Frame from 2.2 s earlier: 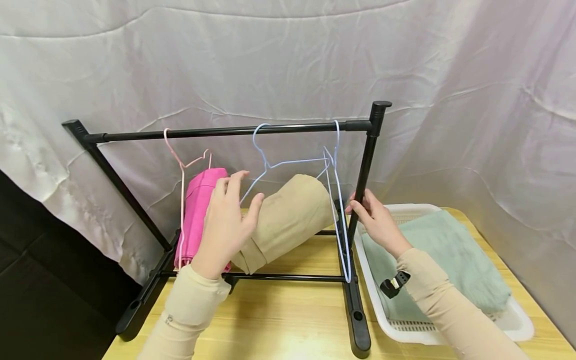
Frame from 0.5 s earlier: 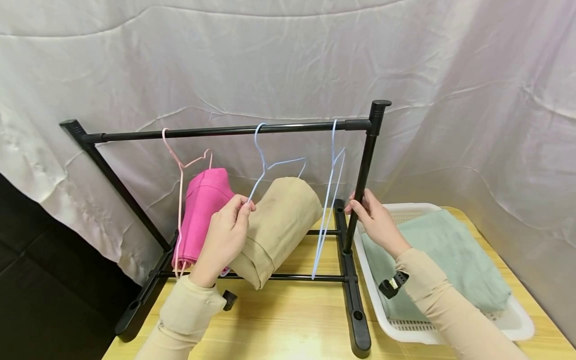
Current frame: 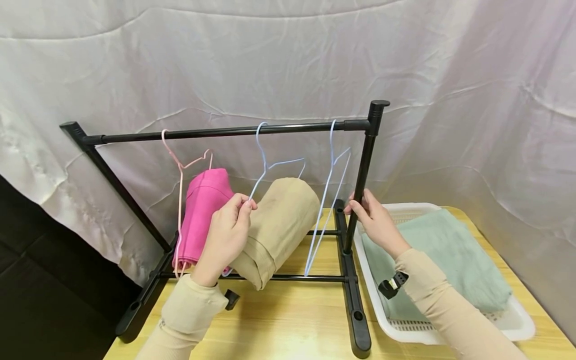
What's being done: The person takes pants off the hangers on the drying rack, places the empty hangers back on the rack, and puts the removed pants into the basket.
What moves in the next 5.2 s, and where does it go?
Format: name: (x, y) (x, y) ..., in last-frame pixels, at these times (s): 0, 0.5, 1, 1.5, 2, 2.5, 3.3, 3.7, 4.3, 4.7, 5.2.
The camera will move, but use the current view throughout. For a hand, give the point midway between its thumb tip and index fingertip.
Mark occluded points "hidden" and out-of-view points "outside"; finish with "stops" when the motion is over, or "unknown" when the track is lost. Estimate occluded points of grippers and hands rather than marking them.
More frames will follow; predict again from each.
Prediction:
light blue hanger: (266, 171) (264, 163) (261, 163) (259, 171) (257, 183) (261, 195) (264, 198) (259, 194) (259, 197) (260, 201) (265, 209)
folded khaki pants: (276, 230) (276, 222) (277, 224) (276, 233) (271, 244) (274, 254) (275, 258) (268, 255) (277, 259) (282, 264) (285, 265)
left hand: (255, 205) (251, 200) (248, 203) (246, 214) (244, 228) (248, 238) (250, 242) (248, 241) (247, 240) (248, 242) (251, 247)
right hand: (352, 200) (352, 201) (352, 201) (352, 201) (353, 200) (357, 219) (305, 251) (289, 248) (296, 250) (300, 247) (302, 244)

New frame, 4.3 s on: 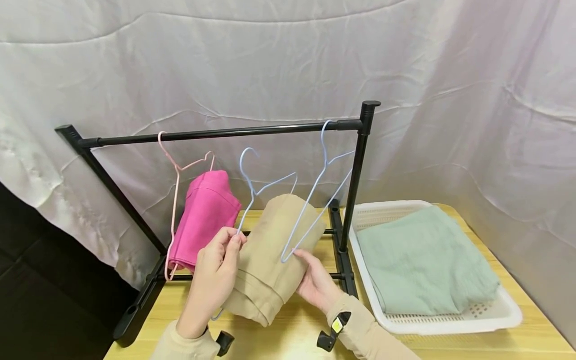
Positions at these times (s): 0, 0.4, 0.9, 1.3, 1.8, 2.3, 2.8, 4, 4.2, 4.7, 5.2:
light blue hanger: (256, 196) (256, 200) (261, 208) (260, 210) (261, 214) (257, 220) (257, 226) (256, 232) (256, 233) (254, 233) (249, 234)
folded khaki pants: (274, 258) (279, 262) (282, 264) (284, 263) (287, 264) (291, 268) (293, 273) (304, 282) (305, 282) stops
left hand: (244, 239) (245, 241) (249, 247) (248, 248) (251, 251) (247, 255) (248, 260) (248, 264) (247, 265) stops
right hand: (293, 249) (296, 246) (299, 243) (301, 242) (306, 242) (314, 247) (318, 251) (337, 262) (340, 262) stops

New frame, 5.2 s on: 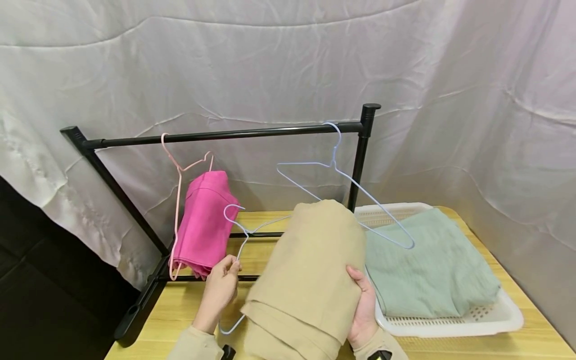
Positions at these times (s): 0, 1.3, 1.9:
folded khaki pants: (309, 282) (332, 296) (350, 299)
right hand: (343, 264) (356, 282) (370, 282)

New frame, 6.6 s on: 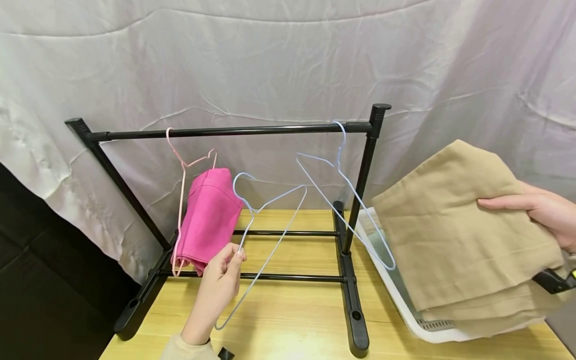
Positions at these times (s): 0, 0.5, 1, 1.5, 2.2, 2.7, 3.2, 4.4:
light blue hanger: (261, 233) (262, 234) (264, 235) (263, 234) (260, 234) (258, 230) (257, 224) (260, 205)
folded khaki pants: (466, 241) (452, 253) (446, 258) (448, 259) (444, 265) (454, 265) stops

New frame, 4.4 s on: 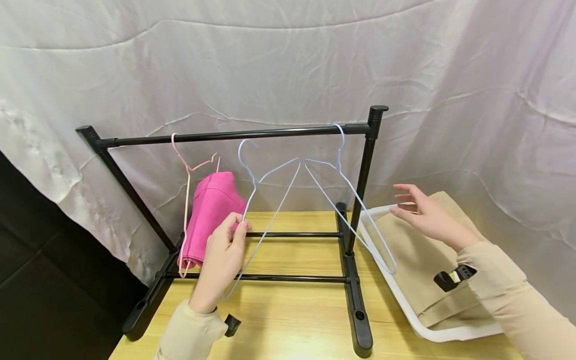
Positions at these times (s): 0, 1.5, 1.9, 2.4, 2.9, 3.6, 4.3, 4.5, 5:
light blue hanger: (262, 206) (264, 186) (270, 187) (276, 190) (280, 191) (275, 192) stops
left hand: (250, 225) (255, 196) (262, 197) (274, 204) (283, 204) (284, 206) (277, 207) (270, 205) (241, 193)
right hand: (394, 198) (358, 189) stops

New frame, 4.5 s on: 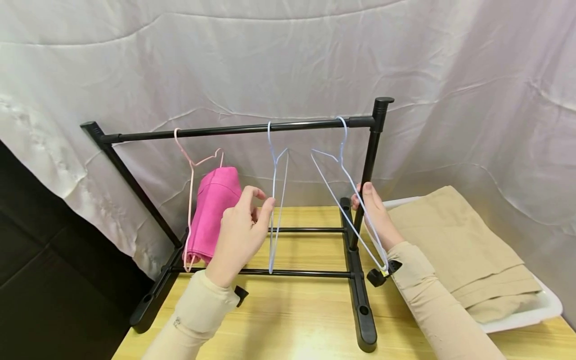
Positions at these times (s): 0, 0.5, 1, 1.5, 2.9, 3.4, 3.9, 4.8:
folded pink pants: (211, 211) (211, 211) (211, 211) (211, 211) (218, 222) (213, 218) (221, 216) (224, 236)
left hand: (272, 200) (243, 188) (206, 176) (193, 183) (189, 202) (186, 198) (187, 196) (195, 215)

